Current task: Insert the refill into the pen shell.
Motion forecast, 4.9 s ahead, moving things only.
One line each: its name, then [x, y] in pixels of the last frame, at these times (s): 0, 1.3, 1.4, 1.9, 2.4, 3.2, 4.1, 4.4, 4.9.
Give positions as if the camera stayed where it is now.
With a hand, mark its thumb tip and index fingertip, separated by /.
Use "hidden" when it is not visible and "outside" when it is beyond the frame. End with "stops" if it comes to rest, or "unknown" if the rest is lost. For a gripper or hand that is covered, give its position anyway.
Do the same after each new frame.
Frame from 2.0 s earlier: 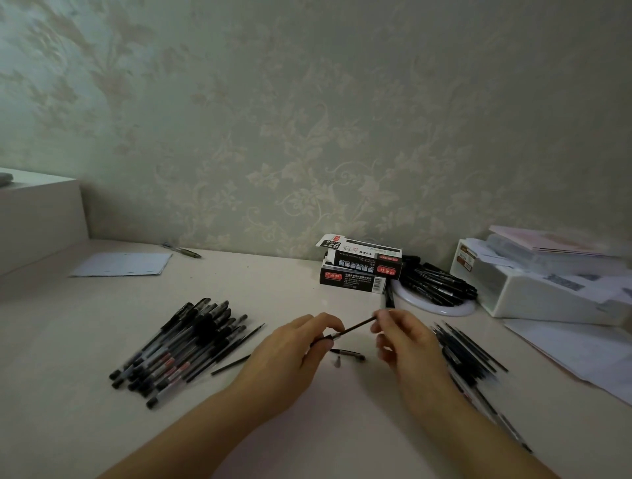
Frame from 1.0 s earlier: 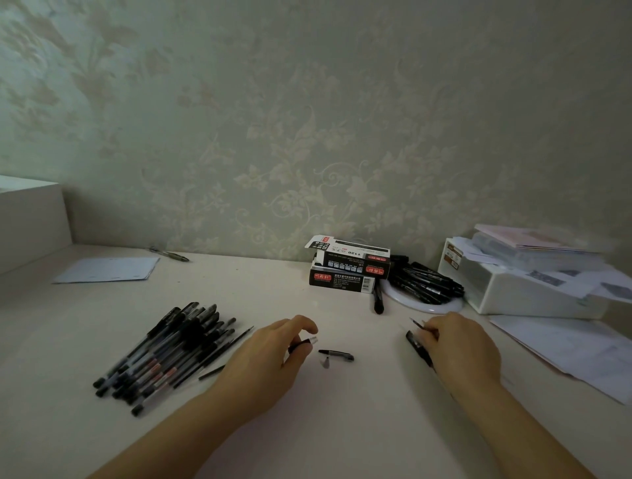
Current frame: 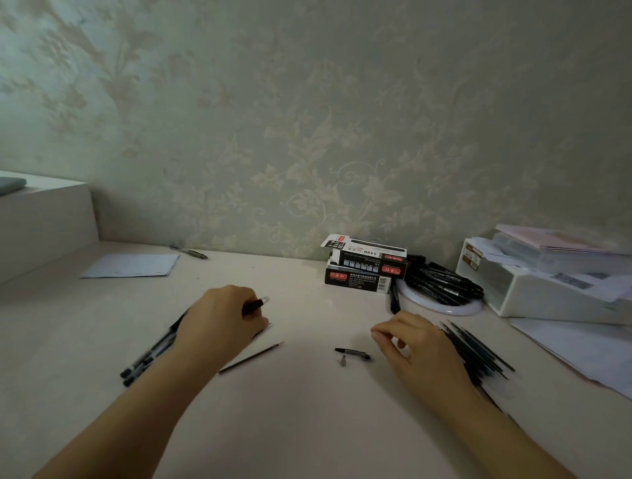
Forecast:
clear pen barrel with black grip: [251, 306] [314, 346] [314, 346] [314, 348] [311, 351] [310, 351] [317, 353] [321, 350] [318, 347]
thin black ink refill: [251, 358] [373, 324] [372, 324] [361, 329] [342, 339] [344, 340] hidden hidden hidden
small silver pen nose cone: [343, 360] [343, 360] [343, 360] [343, 360] [343, 362] [355, 337] [343, 348] stops
left hand: [263, 312]/[252, 315] [332, 338]/[337, 342] [332, 337]/[339, 341] [335, 338]/[344, 342] [334, 341]/[346, 338] [332, 343]/[345, 343] [341, 353]/[346, 353] [338, 351]/[351, 348] [336, 350]/[344, 348]
right hand: [376, 333]/[371, 335] [404, 309]/[394, 319] [401, 310]/[390, 320] [385, 315]/[377, 323] [342, 363]/[340, 361] [357, 338]/[356, 335] [345, 350]/[343, 344] [345, 339]/[350, 367] [341, 346]/[341, 352]

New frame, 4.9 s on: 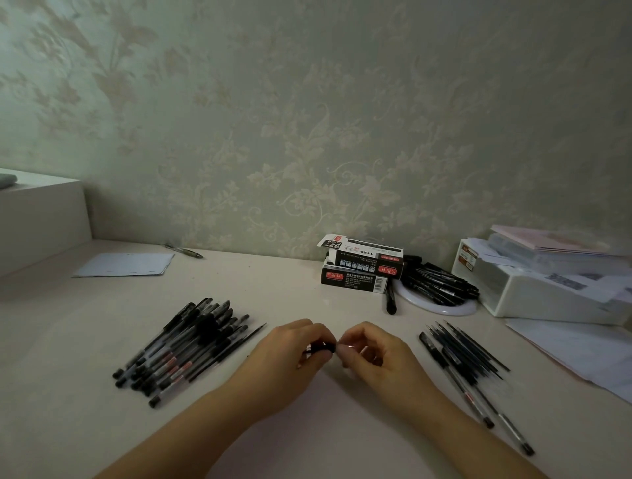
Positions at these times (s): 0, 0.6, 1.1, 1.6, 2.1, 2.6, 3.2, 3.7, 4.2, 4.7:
clear pen barrel with black grip: [314, 348] [315, 348] [302, 343] [306, 351] [309, 354] [314, 354] [289, 321] [202, 306] [147, 346] [147, 346]
pen cap with black clip: hidden hidden [348, 352] [344, 346] [346, 349] [339, 355] [315, 309] [268, 309] [223, 310] [179, 311]
clear pen barrel with black grip: [459, 384] [459, 384] [459, 384] [459, 384] [459, 384] [459, 384] [459, 384] [459, 384] [459, 384] [419, 371]
left hand: [332, 351]/[340, 348] [334, 351]/[341, 351] [318, 340]/[324, 337] [322, 350]/[328, 347] [328, 352]/[319, 350] [330, 351]/[322, 356] [302, 311]/[294, 312] [194, 302]/[198, 303] [228, 289]/[233, 293] [320, 354]/[318, 355]
right hand: [337, 347]/[338, 353] [341, 347]/[341, 362] [341, 355]/[343, 347] [344, 351]/[338, 345] [342, 352]/[333, 350] [341, 352]/[333, 355] [347, 335]/[341, 329] [345, 341]/[338, 342] [345, 341]/[338, 340] [404, 335]/[422, 326]

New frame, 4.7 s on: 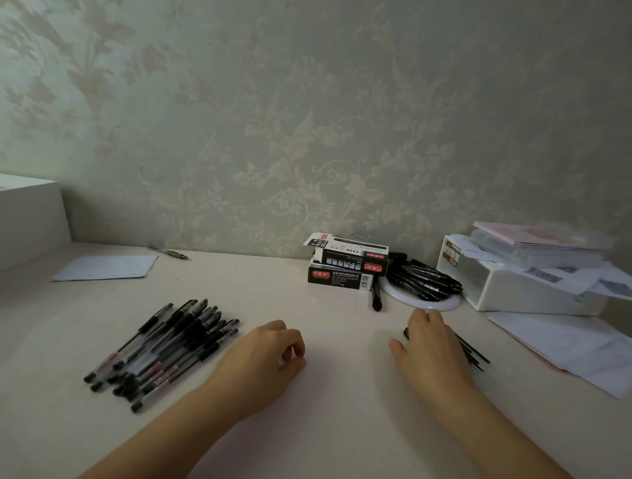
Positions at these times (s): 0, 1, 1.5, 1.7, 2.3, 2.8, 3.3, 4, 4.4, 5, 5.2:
clear pen barrel with black grip: [401, 365] [325, 343] [309, 349] [310, 348] [295, 334] [300, 344] [305, 345] [304, 344] [307, 343] [302, 340] [301, 341]
pen cap with black clip: [407, 334] [352, 330] [334, 342] [332, 341] [332, 343] [328, 362] stops
small silver pen nose cone: hidden hidden hidden hidden [312, 327] [320, 341] [325, 340] [324, 338] [326, 338] [343, 328] [343, 336]
left hand: [305, 352]/[303, 353] [320, 341]/[306, 348] [323, 349]/[309, 355] [327, 347]/[311, 349] [303, 336]/[294, 337] [314, 343]/[314, 339] [317, 340]/[322, 340] [317, 342]/[326, 337] [312, 341]/[322, 343] [309, 340]/[324, 333] [308, 341]/[323, 333]
right hand: [388, 331]/[406, 322] [345, 325]/[349, 323] [320, 340]/[324, 349] [322, 338]/[325, 349] [331, 347]/[335, 345] [321, 335]/[322, 351] [323, 332]/[324, 337] [325, 341]/[323, 338] [325, 331]/[327, 331] [342, 328]/[342, 325] [347, 336]/[340, 336]

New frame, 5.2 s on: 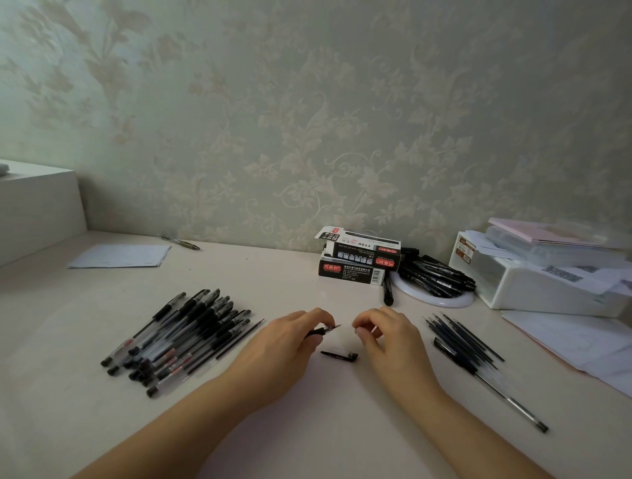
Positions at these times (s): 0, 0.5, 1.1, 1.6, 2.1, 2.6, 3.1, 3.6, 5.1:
clear pen barrel with black grip: [315, 333] [314, 335] [320, 330] [316, 328] [314, 330] [260, 311] [256, 314] [315, 322] [311, 332]
thin black ink refill: [336, 327] [336, 329] [349, 318] [369, 310] [427, 315] [428, 319] [429, 323] [430, 329] [430, 329]
thin black ink refill: [240, 339] [240, 339] [240, 339] [240, 339] [240, 339] [252, 331] [263, 323] [348, 322] [347, 319]
left hand: [320, 333]/[335, 325] [322, 335]/[336, 326] [329, 331]/[345, 319] [325, 328]/[340, 319] [322, 330]/[335, 322] [268, 314]/[261, 312] [256, 311]/[247, 315] [335, 326]/[328, 327] [330, 330]/[333, 334]
right hand: [359, 330]/[352, 330] [356, 339]/[343, 328] [362, 307]/[354, 315] [375, 306]/[367, 302] [429, 311]/[426, 316] [394, 318]/[391, 308] [373, 320]/[366, 313] [357, 313]/[349, 319] [365, 307]/[355, 312]

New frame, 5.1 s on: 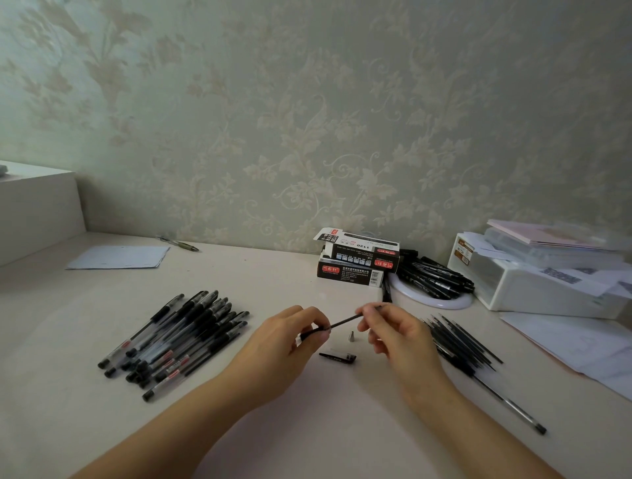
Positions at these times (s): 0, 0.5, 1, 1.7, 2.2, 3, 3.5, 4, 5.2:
pen cap with black clip: [338, 357] [338, 357] [338, 357] [338, 357] [338, 357] [338, 357] [338, 357] [347, 333] [345, 339]
small silver pen nose cone: [352, 337] [352, 337] [353, 323] [334, 336] [335, 337] [336, 339] [328, 327] [325, 332] hidden
thin black ink refill: [345, 321] [330, 327] [329, 332] hidden hidden hidden hidden hidden hidden
left hand: [328, 331]/[330, 335] [327, 331]/[329, 334] [326, 336]/[327, 338] [327, 338]/[334, 338] [329, 340]/[334, 339] [329, 337]/[336, 338] [318, 329]/[321, 329] [314, 334]/[317, 333] [323, 340]/[328, 344]
right hand: [363, 309]/[353, 314] [349, 327]/[345, 313] [354, 325]/[351, 323] [335, 335]/[334, 335] [334, 332]/[336, 343] [337, 330]/[338, 346] [337, 329]/[338, 331] [340, 336]/[340, 331] [337, 342]/[336, 338]

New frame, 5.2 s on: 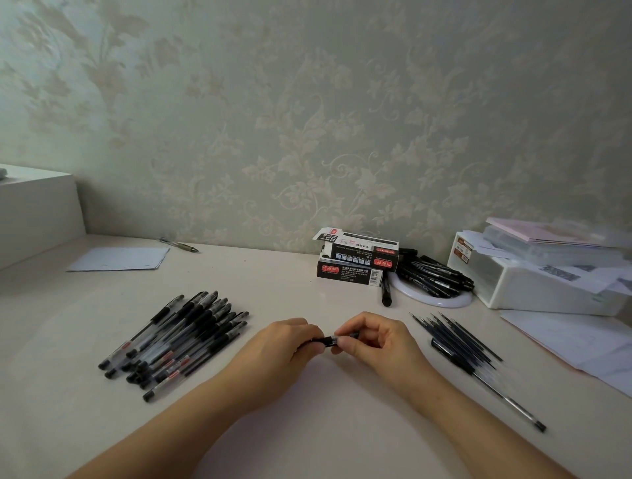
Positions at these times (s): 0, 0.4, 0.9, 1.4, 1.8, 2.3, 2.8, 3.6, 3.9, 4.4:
clear pen barrel with black grip: [316, 342] [316, 338] [242, 285] [214, 304] [192, 318] [164, 336] stops
pen cap with black clip: [345, 338] [344, 336] [266, 275] hidden hidden hidden hidden hidden hidden hidden
capped black gel pen: [487, 384] [487, 384] [487, 384] [487, 384] [487, 384] [438, 362] [393, 341] [347, 368] [329, 341] [327, 340]
left hand: [323, 339]/[328, 343] [323, 336]/[329, 341] [245, 279]/[246, 275] [191, 298]/[198, 298] [266, 298]/[268, 294] [319, 348]/[319, 347] [317, 350]/[317, 353] [342, 349]/[330, 350] [326, 342]/[328, 342] [337, 342]/[324, 343]
right hand: [337, 342]/[336, 337] [337, 339]/[336, 334] [342, 326]/[339, 320] [342, 328]/[337, 326] [343, 330]/[339, 326] [422, 331]/[428, 324] [376, 340]/[378, 336] [357, 316]/[357, 318] [344, 326]/[338, 332] [334, 330]/[335, 341]

